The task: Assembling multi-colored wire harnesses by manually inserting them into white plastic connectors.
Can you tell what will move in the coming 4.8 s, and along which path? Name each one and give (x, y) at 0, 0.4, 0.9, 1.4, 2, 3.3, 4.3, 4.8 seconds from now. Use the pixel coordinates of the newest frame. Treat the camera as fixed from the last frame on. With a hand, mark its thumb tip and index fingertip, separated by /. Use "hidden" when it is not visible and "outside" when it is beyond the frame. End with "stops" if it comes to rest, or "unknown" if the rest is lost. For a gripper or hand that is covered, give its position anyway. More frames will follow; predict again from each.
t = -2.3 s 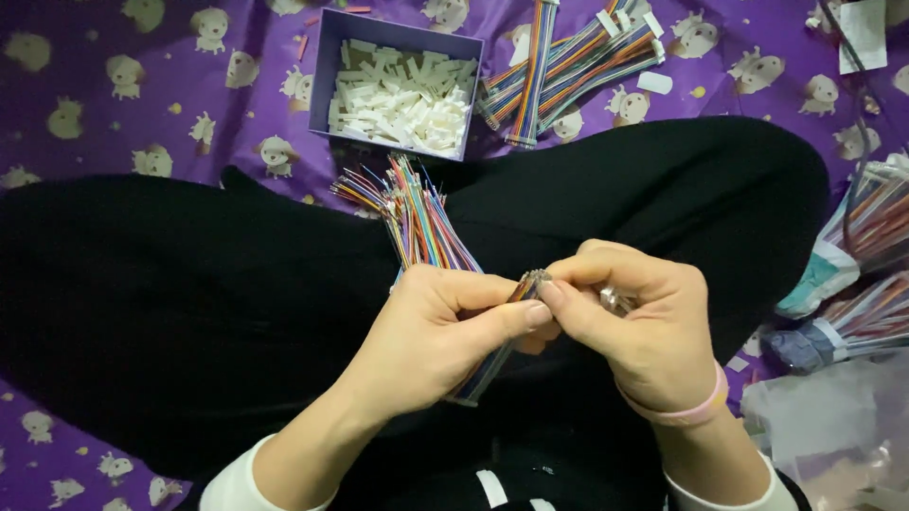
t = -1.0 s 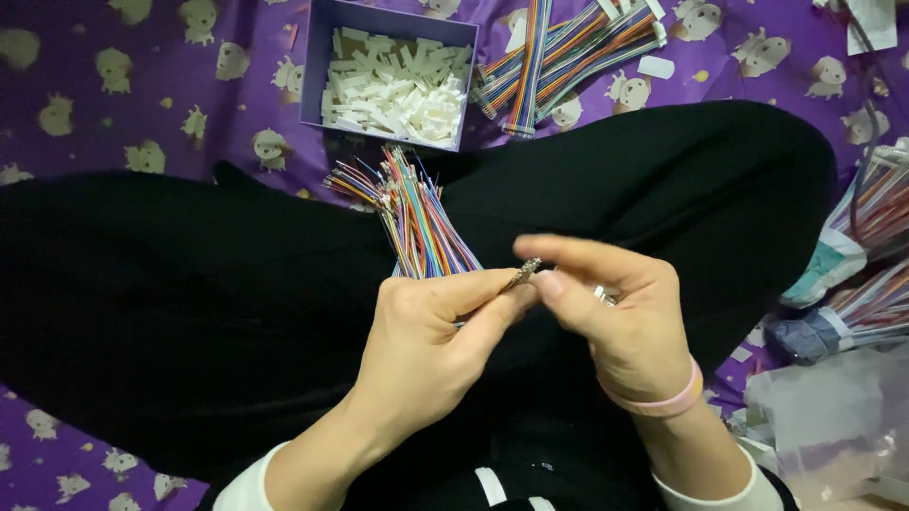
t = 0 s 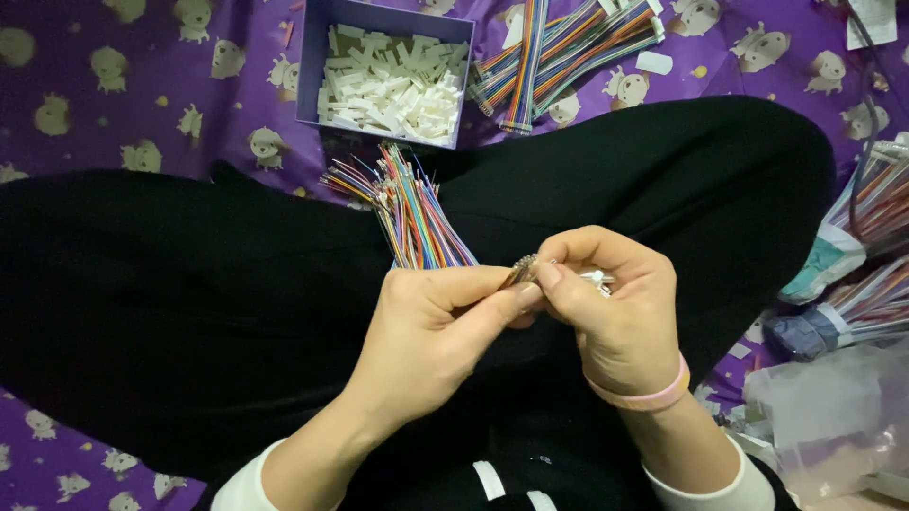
rainbow ribbon wire harness: (504, 288) (513, 281) (488, 342) (496, 348) (479, 360) (427, 321) (434, 333) (433, 332)
handful of white plastic connectors: (596, 281) (591, 295) hidden hidden hidden (540, 295) (547, 363) (555, 312)
left hand: (525, 296)/(539, 301) (512, 293)/(527, 275) (529, 302)/(540, 318) (528, 312)/(544, 321) (530, 310)/(539, 327) (493, 289)/(502, 308) (501, 335)/(514, 342) (503, 331)/(516, 341)
right hand: (543, 277)/(535, 270) (534, 276)/(535, 272) (542, 270)/(517, 260) (543, 268)/(505, 276) (537, 265)/(511, 272) (556, 266)/(504, 241) (527, 303)/(503, 285) (524, 310)/(486, 284)

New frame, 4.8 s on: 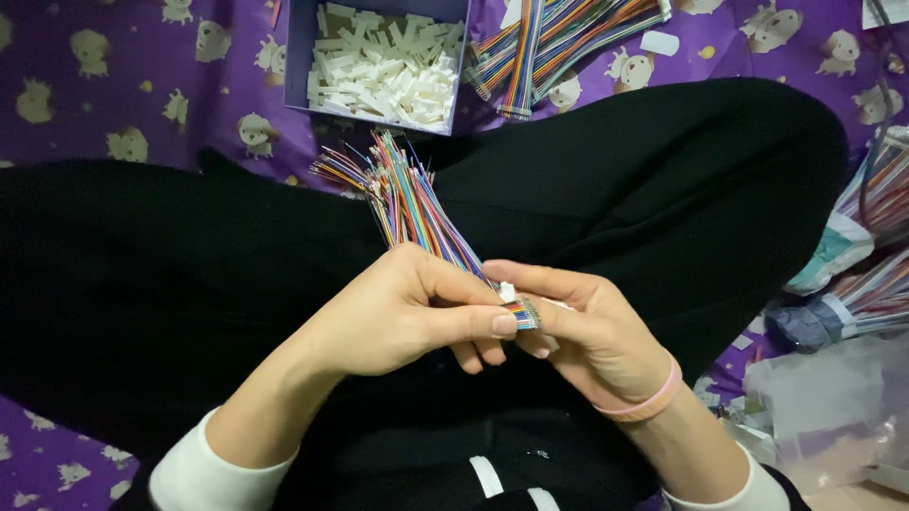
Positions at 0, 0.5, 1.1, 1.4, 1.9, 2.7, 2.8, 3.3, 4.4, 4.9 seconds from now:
rainbow ribbon wire harness: (433, 324) (423, 332) (419, 330) (420, 332) (420, 333) (420, 334) (421, 336) (419, 325) (407, 317) (410, 316)
handful of white plastic connectors: (560, 307) (566, 340) (576, 306) (581, 311) (584, 310) (586, 312) (586, 312) (580, 308) (575, 313) (574, 317)
white plastic connector: (507, 292) (528, 303) (520, 312) (523, 318) (521, 315) (519, 316) (520, 316) (519, 308) stops
left hand: (505, 324)/(519, 335) (493, 328)/(494, 346) (492, 328)/(489, 346) (488, 329)/(484, 351) (489, 332)/(483, 352) (492, 331)/(482, 354) (492, 329)/(482, 351) (493, 324)/(485, 350) (498, 318)/(485, 342) (491, 325)/(470, 357)
right hand: (527, 304)/(490, 276) (540, 311)/(513, 298) (536, 315)/(509, 303) (535, 323)/(513, 308) (536, 323)/(515, 306) (533, 326)/(514, 306) (532, 324)/(514, 303) (532, 318)/(514, 300) (525, 317)/(512, 297) (518, 320)/(506, 300)

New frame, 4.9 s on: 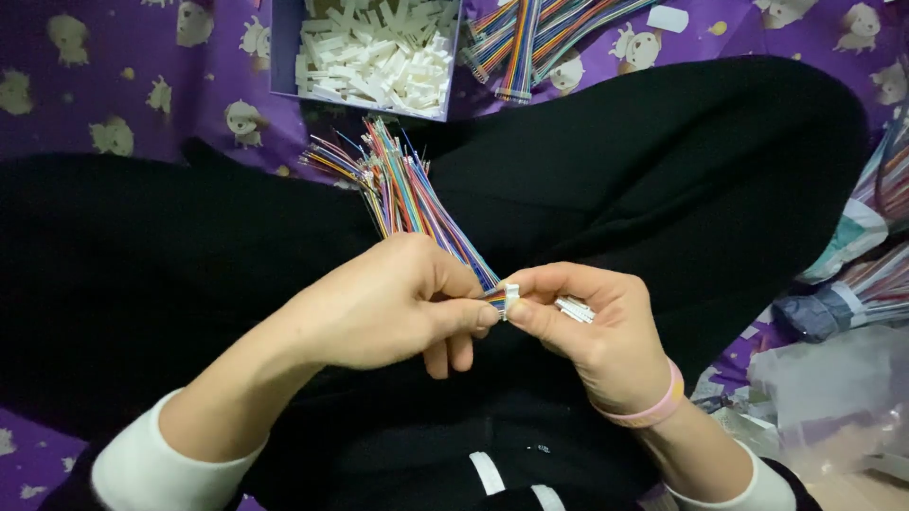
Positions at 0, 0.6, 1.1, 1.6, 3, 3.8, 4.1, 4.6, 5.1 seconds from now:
rainbow ribbon wire harness: (403, 312) (393, 305) (420, 288) (424, 295) hidden hidden hidden hidden hidden
rainbow ribbon wire harness: hidden hidden hidden hidden (501, 345) (484, 200) (479, 203) (450, 273) (474, 364)
handful of white plastic connectors: (574, 309) (568, 317) (577, 300) (571, 300) (657, 373) (573, 323) (570, 327) (555, 370) hidden
left hand: (487, 320)/(467, 354) (479, 329)/(463, 355) (476, 309)/(460, 320) (486, 310)/(472, 325) (464, 268)/(468, 224) (507, 292)/(544, 276) (504, 290)/(532, 289) (432, 192)/(469, 188) (515, 311)/(538, 327)
right hand: (516, 314)/(503, 294) (513, 326)/(501, 309) (526, 298)/(513, 277) (525, 299)/(509, 282) (602, 392)/(580, 388) (516, 310)/(508, 314) (513, 319)/(511, 328) (501, 383)/(482, 367) (531, 273)/(506, 277)

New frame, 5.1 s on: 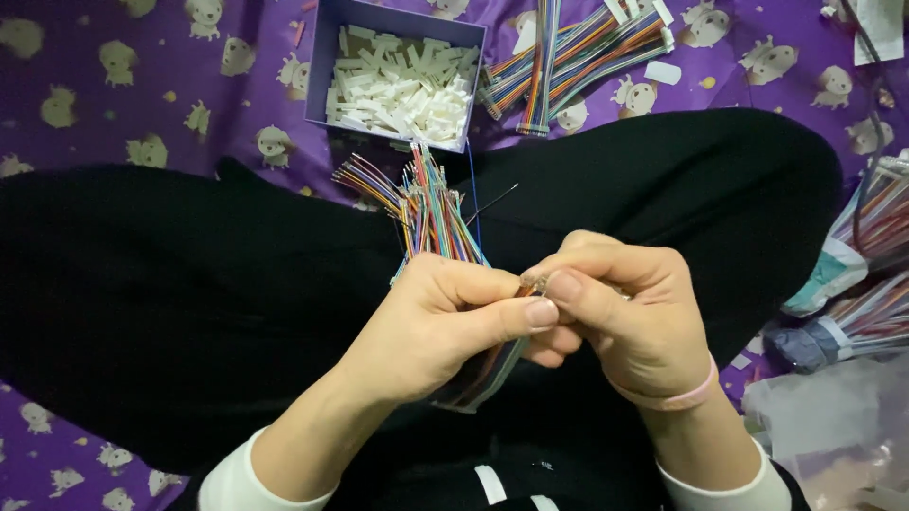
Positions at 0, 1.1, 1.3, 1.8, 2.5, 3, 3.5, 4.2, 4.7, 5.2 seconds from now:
rainbow ribbon wire harness: (501, 358) (486, 349) (484, 357) (486, 329) (491, 363) (441, 314) (433, 327) (437, 336) (429, 338) (428, 345)
handful of white plastic connectors: hidden (600, 291) (600, 292) (603, 292) (568, 292) (549, 292) (556, 304) (565, 310) stops
left hand: (543, 311)/(561, 328) (528, 316)/(540, 333) (529, 318)/(543, 331) (529, 312)/(547, 305) (525, 319)/(542, 334) (496, 297)/(511, 303) (495, 323)/(513, 331) (500, 323)/(514, 334) (491, 333)/(493, 351) (492, 331)/(493, 350)
right hand: (557, 278)/(534, 281) (536, 294)/(524, 286) (539, 296)/(523, 290) (539, 290)/(533, 285) (530, 285)/(515, 290) (564, 261)/(519, 242) (536, 303)/(505, 271) (525, 317)/(502, 288) (531, 320)/(513, 305) (534, 324)/(515, 308)

